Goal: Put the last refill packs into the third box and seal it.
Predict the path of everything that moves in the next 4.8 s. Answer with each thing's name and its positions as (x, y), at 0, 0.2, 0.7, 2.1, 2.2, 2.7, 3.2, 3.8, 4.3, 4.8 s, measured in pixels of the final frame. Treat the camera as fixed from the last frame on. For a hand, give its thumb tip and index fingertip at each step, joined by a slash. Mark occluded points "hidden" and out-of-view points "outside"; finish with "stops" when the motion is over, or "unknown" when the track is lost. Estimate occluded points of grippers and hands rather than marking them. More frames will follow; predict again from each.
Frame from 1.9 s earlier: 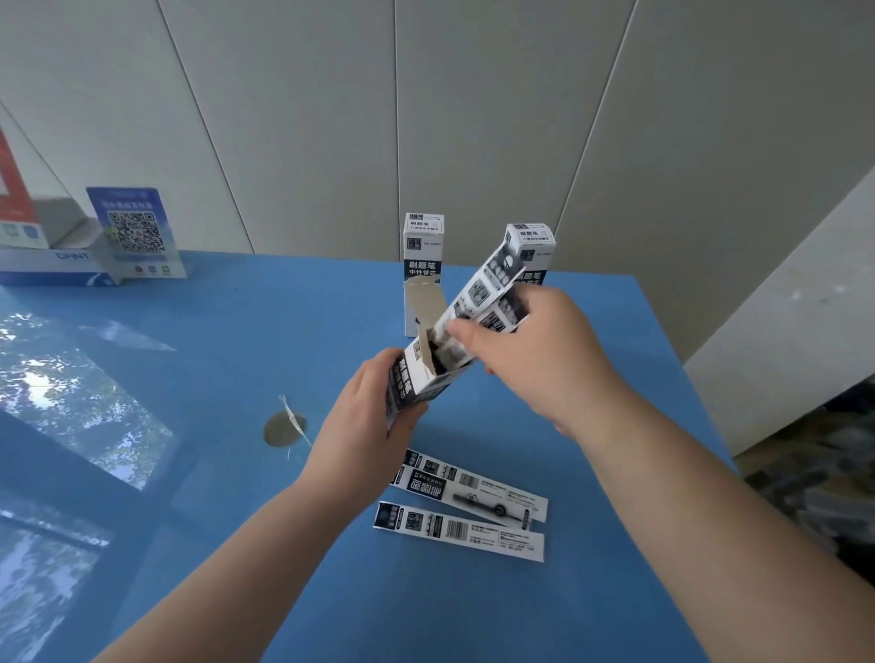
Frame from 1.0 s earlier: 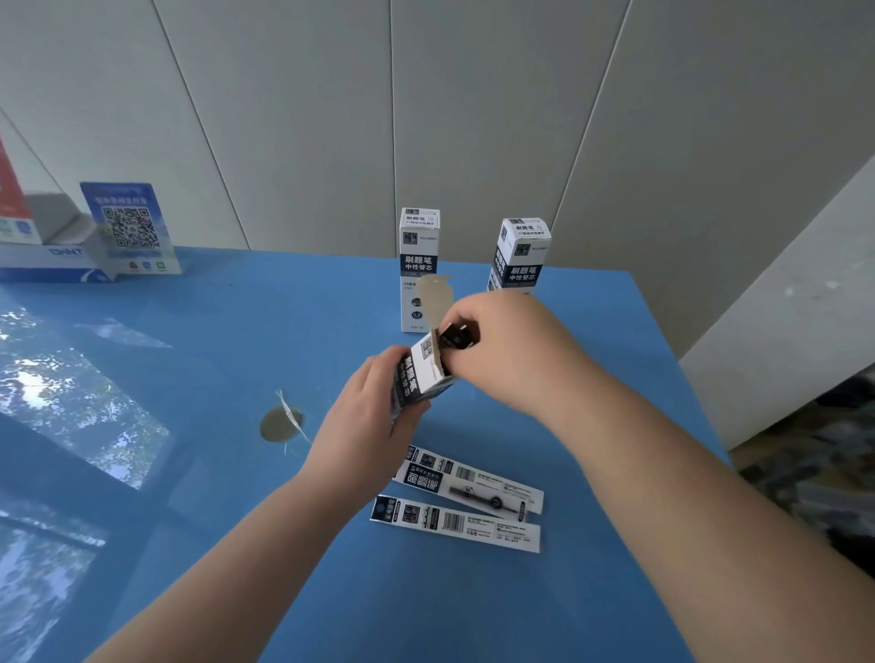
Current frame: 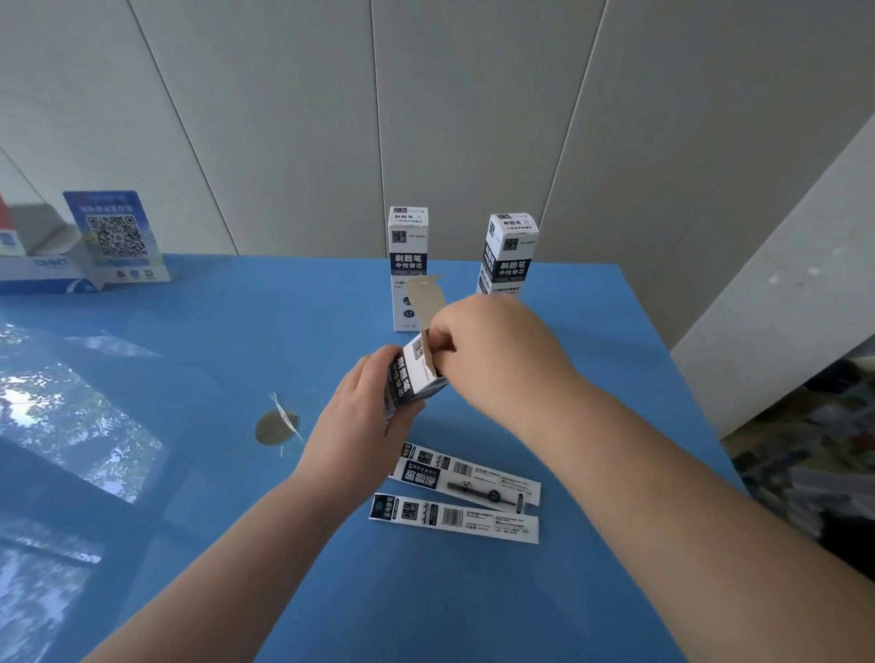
white and black refill box: (412, 375) (407, 365) (403, 361) (397, 357) (398, 357) (405, 361) (414, 374) stops
bunch of long flat refill packs: (459, 498) (459, 498) (450, 477) (477, 469) (475, 465) (506, 348) (528, 256) (533, 277) (546, 278) (494, 309)
left hand: (413, 400)/(408, 364) (406, 394)/(397, 356) (399, 393)/(389, 357) (395, 388)/(389, 356) (396, 388)/(390, 356) (402, 392)/(400, 361) (410, 405)/(404, 364) stops
right hand: (439, 354)/(435, 362) (430, 323)/(427, 333) (461, 500)/(466, 470) (532, 488)/(522, 487) (527, 488)/(518, 482) (492, 372)/(483, 367) (497, 291)/(485, 288) (490, 300)/(484, 304) (498, 302)/(494, 300) (431, 351)/(438, 354)

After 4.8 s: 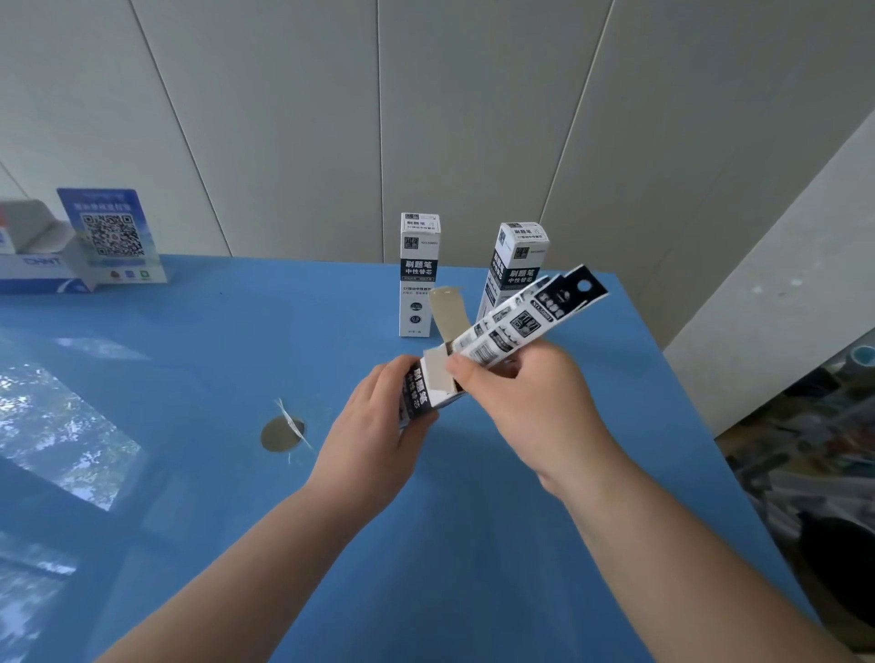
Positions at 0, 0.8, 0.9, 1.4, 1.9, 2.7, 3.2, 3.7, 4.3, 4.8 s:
white and black refill box: (427, 385) (423, 382) (422, 382) (426, 387) (431, 386) (434, 385) (432, 378) (441, 388) (468, 394) (509, 396)
bunch of long flat refill packs: (520, 319) (486, 328) (482, 343) (482, 356) (476, 359) hidden hidden hidden hidden hidden
left hand: (428, 414)/(423, 369) (423, 411)/(416, 371) (423, 411)/(416, 370) (427, 414)/(420, 372) (431, 414)/(425, 372) (434, 412)/(429, 369) (429, 404)/(420, 361) (451, 411)/(435, 355) (468, 389)/(446, 342) (506, 394)/(518, 344)
right hand: (452, 359)/(458, 361) (452, 344)/(469, 354) (439, 356)/(463, 369) (461, 359)/(447, 361) (462, 369)/(455, 374) (476, 367)/(470, 374) (468, 358)/(462, 365) (461, 346)/(463, 339) (503, 379)/(544, 363) (534, 362)/(525, 332)

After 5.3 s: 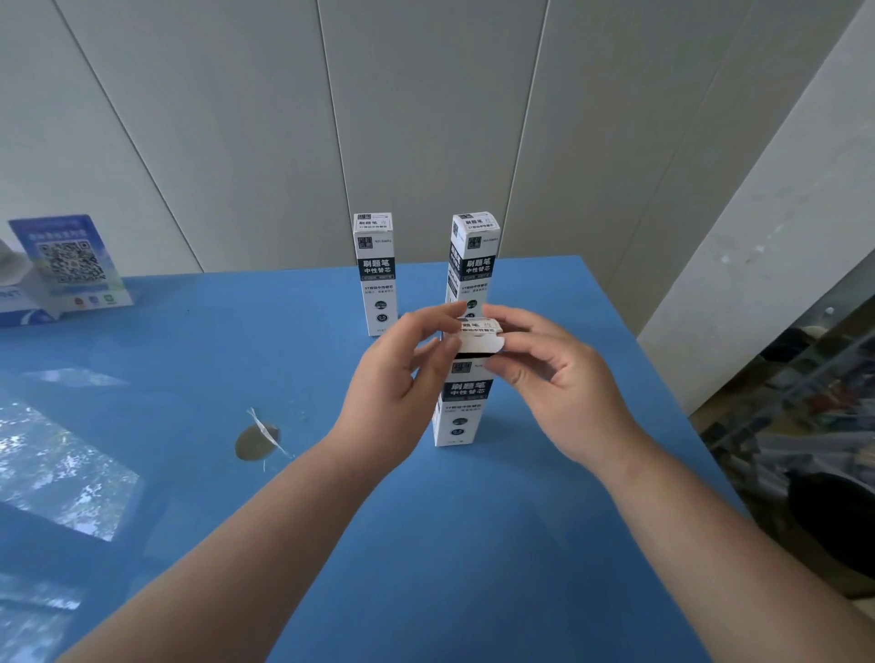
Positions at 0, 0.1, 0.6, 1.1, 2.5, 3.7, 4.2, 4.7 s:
white and black refill box: (463, 385) (463, 386) (459, 387) (460, 384) (470, 272) (464, 310) stops
white and black refill box: (376, 273) (376, 273) (376, 273) (376, 273) (416, 277) (422, 312) stops
white and black refill box: (472, 268) (472, 268) (472, 268) (472, 268) (516, 273) (503, 312) stops
left hand: (451, 333)/(465, 325) (447, 337)/(460, 330) (438, 342)/(454, 336) (447, 360)/(459, 350) (415, 295)/(415, 257) (415, 334)/(428, 291) stops
right hand: (488, 359)/(471, 340) (490, 348)/(473, 337) (485, 349)/(493, 338) (476, 370)/(467, 350) (525, 270)/(522, 232) (509, 315)/(505, 274) stops

